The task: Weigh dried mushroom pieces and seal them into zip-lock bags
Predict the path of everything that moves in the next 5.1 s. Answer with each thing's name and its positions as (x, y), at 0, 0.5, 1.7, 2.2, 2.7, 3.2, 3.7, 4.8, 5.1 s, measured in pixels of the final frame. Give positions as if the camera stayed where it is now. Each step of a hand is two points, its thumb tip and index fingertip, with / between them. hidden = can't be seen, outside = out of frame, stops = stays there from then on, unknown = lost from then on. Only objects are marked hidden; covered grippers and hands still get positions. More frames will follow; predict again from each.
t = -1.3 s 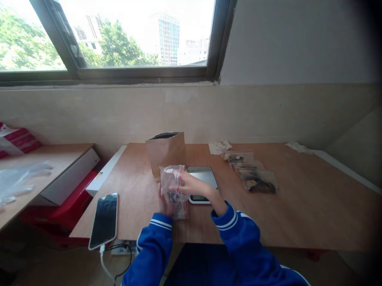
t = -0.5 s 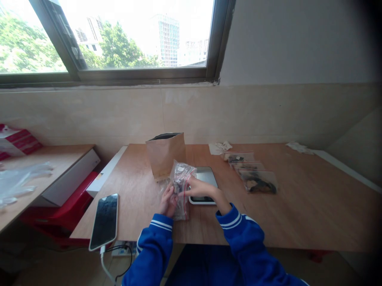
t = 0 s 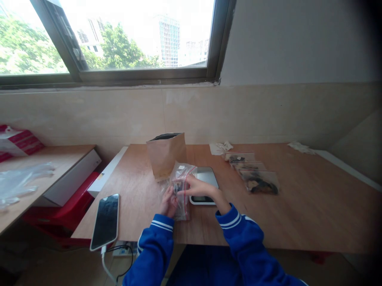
bunch of dried mushroom pieces: hidden hidden (180, 182) (180, 178) (181, 132) (171, 132) hidden hidden hidden
right hand: (178, 195)/(172, 184) (180, 186)/(176, 186) (181, 178)/(179, 177) (183, 176)/(179, 175) (183, 129)/(177, 128) (172, 133)/(169, 129) (166, 134)/(169, 141) (180, 174)/(175, 175) (173, 183)/(171, 179)

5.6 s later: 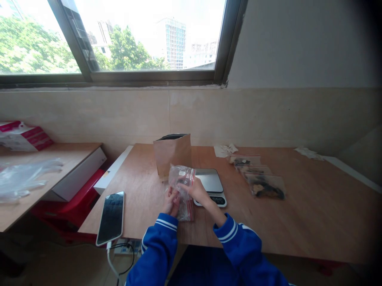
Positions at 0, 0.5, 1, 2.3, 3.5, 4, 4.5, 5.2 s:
clear zip-lock bag with red seal: (180, 182) (180, 182) (179, 182) (197, 190) (178, 191) (182, 195) (181, 196) (189, 191)
clear zip-lock bag with red seal: (267, 188) (267, 188) (267, 188) (267, 188) (267, 188) (267, 187) (270, 216) (214, 195)
small dried mushroom piece: hidden (182, 178) (190, 142) hidden hidden hidden hidden hidden
left hand: (178, 189)/(175, 181) (176, 189)/(174, 182) (173, 187)/(173, 182) (186, 190)/(184, 188) (166, 183)/(168, 186) (185, 194)/(182, 181) (186, 192)/(182, 180) (215, 198)/(216, 205)
right hand: (179, 184)/(177, 180) (177, 186)/(176, 182) (184, 143)/(183, 140) (206, 176)/(206, 179) (254, 179)/(251, 175) (269, 178)/(270, 178) (277, 204)/(274, 205) (216, 203)/(213, 207)

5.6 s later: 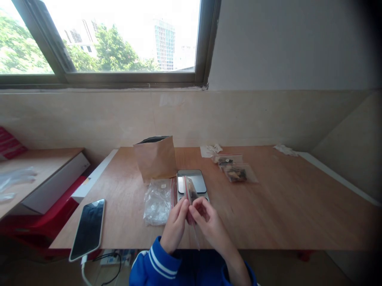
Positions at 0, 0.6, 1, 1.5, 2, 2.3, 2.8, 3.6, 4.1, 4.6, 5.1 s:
clear zip-lock bag with red seal: (191, 200) (187, 202) (179, 194) (172, 191) (168, 189) (166, 192) (165, 191) (164, 189) (164, 188) (164, 191) (167, 186)
bunch of dried mushroom pieces: hidden hidden hidden hidden (167, 188) (164, 191) (161, 190) (151, 137) hidden hidden hidden
bunch of dried mushroom pieces: hidden hidden hidden hidden hidden hidden hidden (164, 193) (164, 192) (162, 192) (169, 184)
left hand: (189, 202)/(194, 211) (175, 197)/(174, 212) (153, 193)/(164, 198) unknown
right hand: (191, 206)/(192, 212) (199, 196)/(203, 206) (198, 183)/(196, 197) (178, 176)/(172, 174) (167, 193)/(159, 186) (168, 193)/(157, 189) (167, 186)/(158, 186) (154, 138)/(151, 137) (155, 145)/(153, 138) (162, 200)/(162, 193) (165, 195)/(166, 186)

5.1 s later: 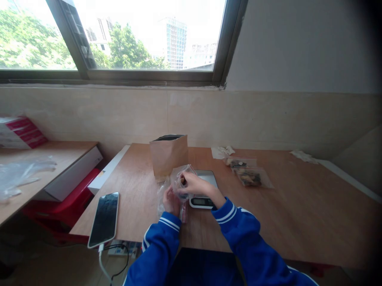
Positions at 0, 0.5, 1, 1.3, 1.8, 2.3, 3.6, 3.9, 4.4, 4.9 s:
clear zip-lock bag with red seal: (181, 184) (178, 182) (177, 181) (177, 182) (177, 181) (175, 184) (180, 183) (187, 178) (190, 185) (179, 199)
bunch of dried mushroom pieces: (183, 181) (184, 172) (175, 130) (173, 134) hidden hidden hidden hidden hidden hidden
left hand: (172, 186)/(178, 181) (173, 187)/(175, 180) (173, 187)/(176, 181) (173, 187)/(175, 181) (174, 190)/(173, 178) (178, 191)/(173, 178) (179, 189)/(173, 179) (183, 189)/(179, 180) (172, 184)/(185, 178) (166, 180)/(169, 184)
right hand: (179, 192)/(180, 183) (184, 179)/(185, 170) (174, 135)/(175, 128) (173, 138)/(172, 131) (179, 142)/(174, 143) (184, 186)/(180, 184) (182, 142)/(180, 141) (194, 167)/(194, 168) (204, 172)/(202, 172) (192, 182)/(190, 182)

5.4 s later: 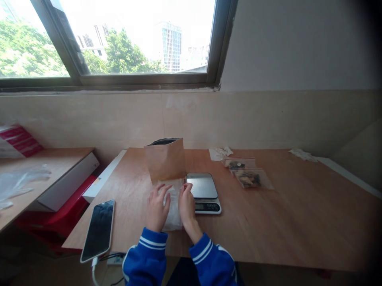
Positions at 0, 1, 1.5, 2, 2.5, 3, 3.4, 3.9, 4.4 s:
clear zip-lock bag with red seal: (252, 179) (222, 175) (185, 199) (188, 198) (189, 190) (176, 191) (170, 187) (173, 186) (172, 189)
left hand: (167, 194)/(170, 186) (187, 193)/(191, 192) (185, 197)/(185, 203) (186, 200)/(189, 201) (171, 190)/(168, 202) (168, 190)/(180, 186) (167, 184)/(172, 181) (168, 186)/(173, 181) (167, 189)/(173, 184)
right hand: (184, 188)/(182, 188) (230, 188)/(228, 186) (195, 209)/(195, 212) (189, 206)/(188, 217) (207, 186)/(211, 197) (198, 181)/(194, 190) (183, 180)/(176, 181) (166, 187)/(169, 181) (172, 194)/(171, 186)

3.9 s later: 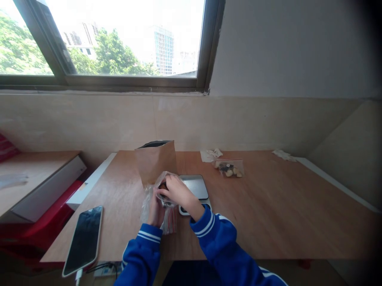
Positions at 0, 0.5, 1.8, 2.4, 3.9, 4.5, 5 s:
clear zip-lock bag with red seal: (164, 189) (163, 192) (162, 193) (160, 195) (160, 196) (159, 196) (160, 200)
bunch of dried mushroom pieces: (163, 188) (165, 191) (158, 139) (157, 141) hidden hidden hidden
left hand: (159, 189)/(164, 184) (159, 193)/(164, 187) (155, 195)/(159, 187) (152, 195)/(159, 188) (154, 196)/(157, 187) (157, 195)/(160, 187) (156, 194)/(158, 185)
right hand: (157, 190)/(160, 185) (163, 197)/(162, 189) (158, 140)/(157, 135) (156, 145)/(153, 139) (161, 149)/(158, 148) (165, 197)/(161, 194) (164, 206)/(162, 207)

